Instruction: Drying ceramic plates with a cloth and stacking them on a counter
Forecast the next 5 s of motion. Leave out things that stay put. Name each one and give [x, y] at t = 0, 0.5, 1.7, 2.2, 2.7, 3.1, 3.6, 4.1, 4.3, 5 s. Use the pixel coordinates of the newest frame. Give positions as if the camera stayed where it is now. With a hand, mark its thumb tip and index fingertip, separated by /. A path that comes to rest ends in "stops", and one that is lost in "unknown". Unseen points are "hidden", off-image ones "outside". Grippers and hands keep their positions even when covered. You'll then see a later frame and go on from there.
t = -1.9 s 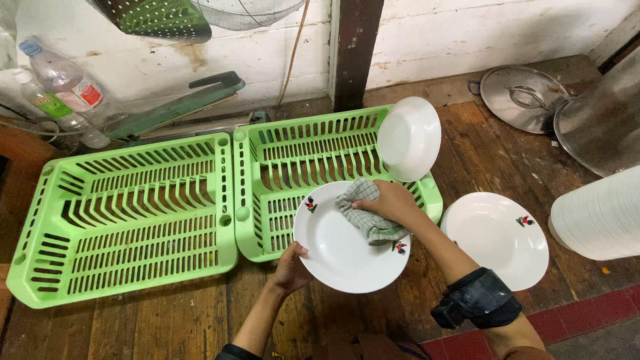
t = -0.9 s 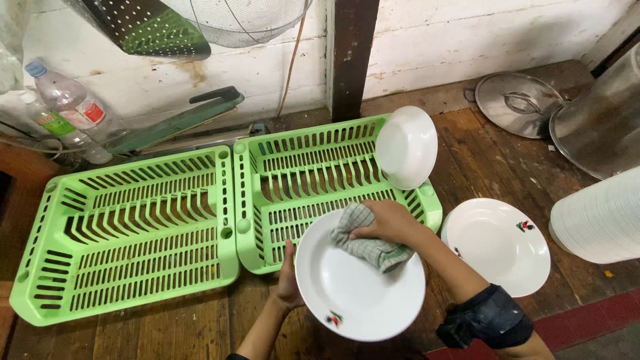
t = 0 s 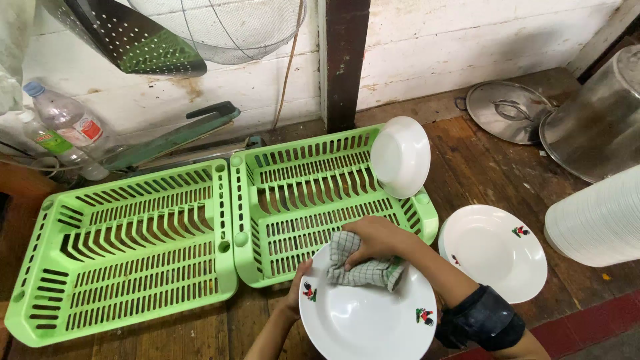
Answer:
white plate with rooster motifs: [367, 304] [352, 267] [366, 294] [356, 278] [359, 270] [371, 293] [361, 262] [373, 295] [361, 266] [363, 277]
green checked dish cloth: [364, 268] [369, 240] [364, 258] [368, 249] [368, 240] [373, 257] [381, 242] [370, 257] [378, 240] [371, 246]
left hand: [309, 259]/[336, 262] [285, 251]/[323, 253] [306, 259]/[335, 262] [283, 247]/[332, 247] [308, 271]/[330, 260] [303, 254]/[342, 259] [315, 271]/[333, 259] [315, 261]/[344, 265] [311, 269]/[335, 258] [307, 265]/[333, 257]
right hand: [351, 270]/[349, 237] [354, 231]/[369, 203] [351, 257]/[353, 226] [354, 240]/[367, 210] [355, 237]/[366, 209] [358, 248]/[365, 214] [366, 233]/[387, 218] [357, 258]/[359, 225] [363, 235]/[380, 207] [358, 243]/[368, 217]

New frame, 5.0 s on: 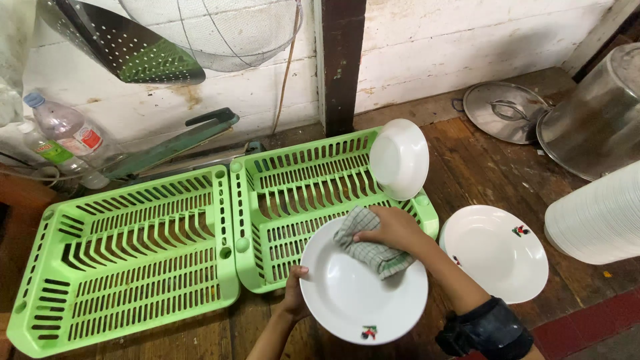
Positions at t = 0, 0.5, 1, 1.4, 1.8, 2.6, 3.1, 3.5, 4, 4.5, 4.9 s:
white plate with rooster motifs: [363, 279] [377, 309] [360, 271] [377, 305] [358, 266] [360, 271] [369, 281] [364, 288] [361, 267] [373, 307] [349, 256]
green checked dish cloth: [370, 248] [371, 270] [378, 247] [372, 268] [376, 245] [379, 248] [372, 248] [372, 256] [377, 242] [368, 268] [371, 237]
left hand: [306, 269]/[333, 260] [312, 259]/[347, 261] [302, 265]/[330, 261] [318, 269]/[342, 272] [300, 262]/[332, 259] [290, 260]/[333, 258] [316, 278]/[334, 268] [290, 253]/[335, 254] [307, 274]/[331, 261] [315, 262]/[342, 267] [297, 259]/[322, 253]
right hand: [357, 245]/[366, 219] [358, 269]/[355, 237] [364, 240]/[383, 218] [359, 267]/[356, 234] [363, 237]/[380, 215] [364, 241]/[376, 214] [360, 246]/[367, 220] [359, 245]/[366, 215] [361, 236]/[377, 208] [356, 270]/[351, 237] [356, 228]/[373, 208]

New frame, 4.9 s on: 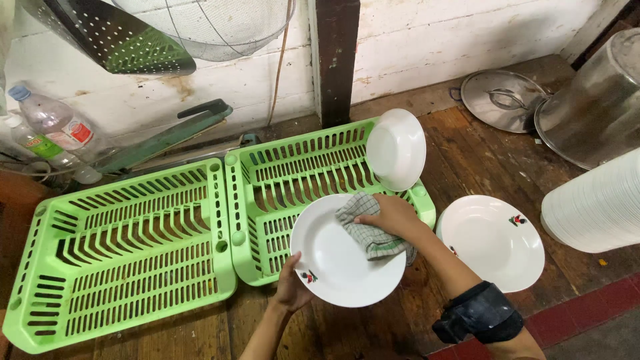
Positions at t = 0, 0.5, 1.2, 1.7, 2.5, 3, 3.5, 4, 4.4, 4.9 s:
white plate with rooster motifs: [348, 250] [370, 288] [368, 295] [359, 269] [360, 273] [374, 283] [362, 262] [308, 241] [317, 242] [370, 209]
green checked dish cloth: [370, 230] [367, 253] [364, 259] [376, 242] [378, 246] [375, 248] [390, 226] [398, 291] stops
left hand: [296, 253]/[321, 247] [315, 264]/[338, 262] [313, 258]/[337, 263] [285, 250]/[336, 252] [291, 249]/[332, 244] [323, 268]/[336, 262] [314, 268]/[325, 254] [256, 251]/[278, 235] [265, 248]/[286, 234] [284, 213]/[318, 210]
right hand: [355, 222]/[372, 201] [353, 252]/[357, 224] [352, 258]/[351, 228] [360, 235]/[374, 210] [363, 237]/[379, 209] [364, 244]/[372, 213] [383, 213]/[388, 204] [385, 276]/[379, 260] [383, 258]/[390, 219] [391, 240]/[396, 229]

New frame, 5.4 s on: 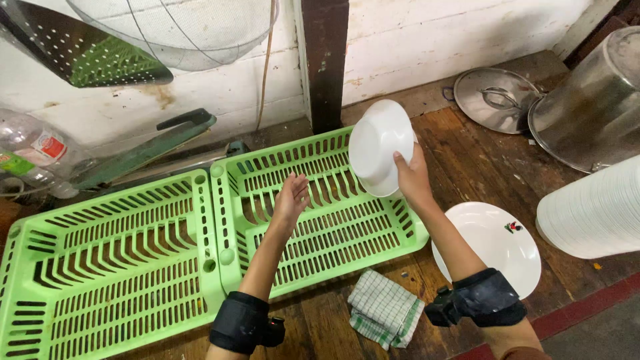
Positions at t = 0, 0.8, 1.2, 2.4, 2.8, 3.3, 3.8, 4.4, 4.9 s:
white plate with rooster motifs: [381, 148] [383, 165] [374, 152] stops
green checked dish cloth: [385, 309] [385, 309] [385, 309] [385, 309] [385, 309] [370, 302] [393, 270] [354, 306] [387, 285]
white plate with rooster motifs: [490, 250] [490, 250] [490, 250] [477, 236] [423, 230] [320, 254] [295, 317] [343, 334] [381, 319]
left hand: [291, 174]/[302, 176] [316, 180]/[324, 179] [378, 210]/[381, 213] [416, 222]/[422, 227] [366, 208]/[380, 211] [265, 237]/[289, 226] [246, 269]/[279, 256] [292, 277]/[313, 270] [317, 286]/[334, 280]
right hand: [396, 153]/[401, 139] [413, 173]/[426, 157] [474, 228]/[480, 219] [508, 247]/[506, 243] [469, 215]/[456, 217] [376, 311]/[369, 270] [411, 251]/[403, 243] [355, 270]/[353, 257] [357, 276]/[358, 221]

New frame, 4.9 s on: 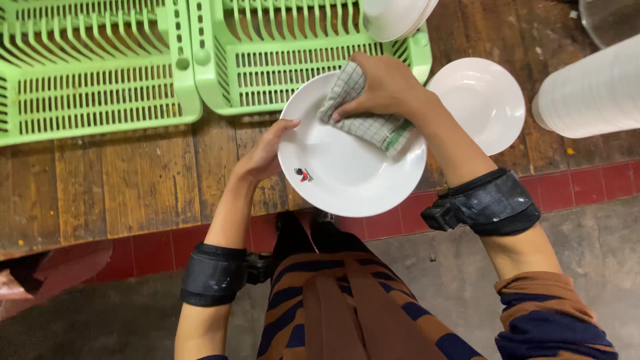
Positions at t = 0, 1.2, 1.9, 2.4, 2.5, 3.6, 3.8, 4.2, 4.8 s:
green checked dish cloth: [366, 117] [367, 109] [358, 108] [343, 137] [345, 130] [352, 106] [345, 124] [361, 106] [358, 115]
white plate with rooster motifs: [352, 145] [338, 132] [339, 144] [346, 185] [346, 175] [330, 142] [346, 175] [336, 133] [334, 147]
left hand: [295, 120]/[314, 125] [280, 139]/[300, 127] [277, 142]/[304, 131] [292, 133]/[316, 145] [291, 146]/[305, 140] [234, 103]/[302, 113] [285, 118]/[312, 131] [282, 138]/[303, 127] [278, 142]/[296, 131]
right hand: [338, 119]/[353, 62] [340, 103]/[353, 84] [334, 105]/[346, 82] [322, 142]/[325, 110] [325, 130]/[330, 102] [327, 101]/[337, 78] [321, 128]/[322, 94] [336, 97]/[359, 76] [332, 109]/[348, 83]

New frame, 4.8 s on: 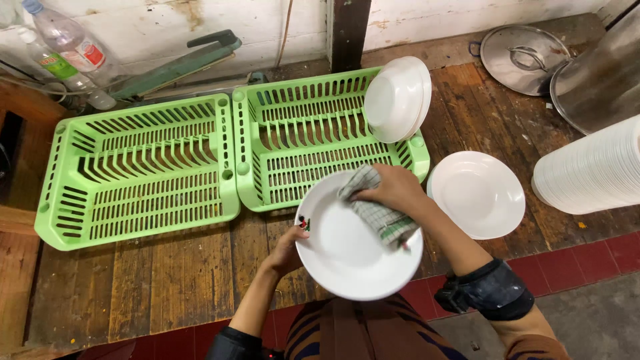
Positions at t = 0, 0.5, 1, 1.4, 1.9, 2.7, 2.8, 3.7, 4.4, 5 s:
green checked dish cloth: [378, 209] [364, 242] [378, 230] [363, 249] [373, 247] [376, 251] [372, 265] [377, 255] [376, 254] [374, 268]
white plate with rooster motifs: [358, 235] [369, 280] [354, 252] [364, 283] [358, 279] [363, 283] [370, 296] [371, 283] [373, 280] [379, 300]
left hand: [308, 235]/[322, 221] [311, 235]/[335, 236] [283, 237]/[326, 229] [305, 251]/[330, 247] [280, 242]/[329, 232] [287, 242]/[333, 239] [307, 246]/[336, 248] [317, 258]/[334, 253] [317, 258]/[335, 252] [322, 258]/[340, 258]
right hand: [355, 204]/[365, 181] [344, 246]/[342, 213] [356, 220]/[370, 196] [343, 248]/[348, 215] [351, 238]/[356, 213] [353, 243]/[361, 212] [348, 259]/[352, 225] [355, 253]/[363, 221] [355, 250]/[363, 217] [354, 269]/[349, 229]

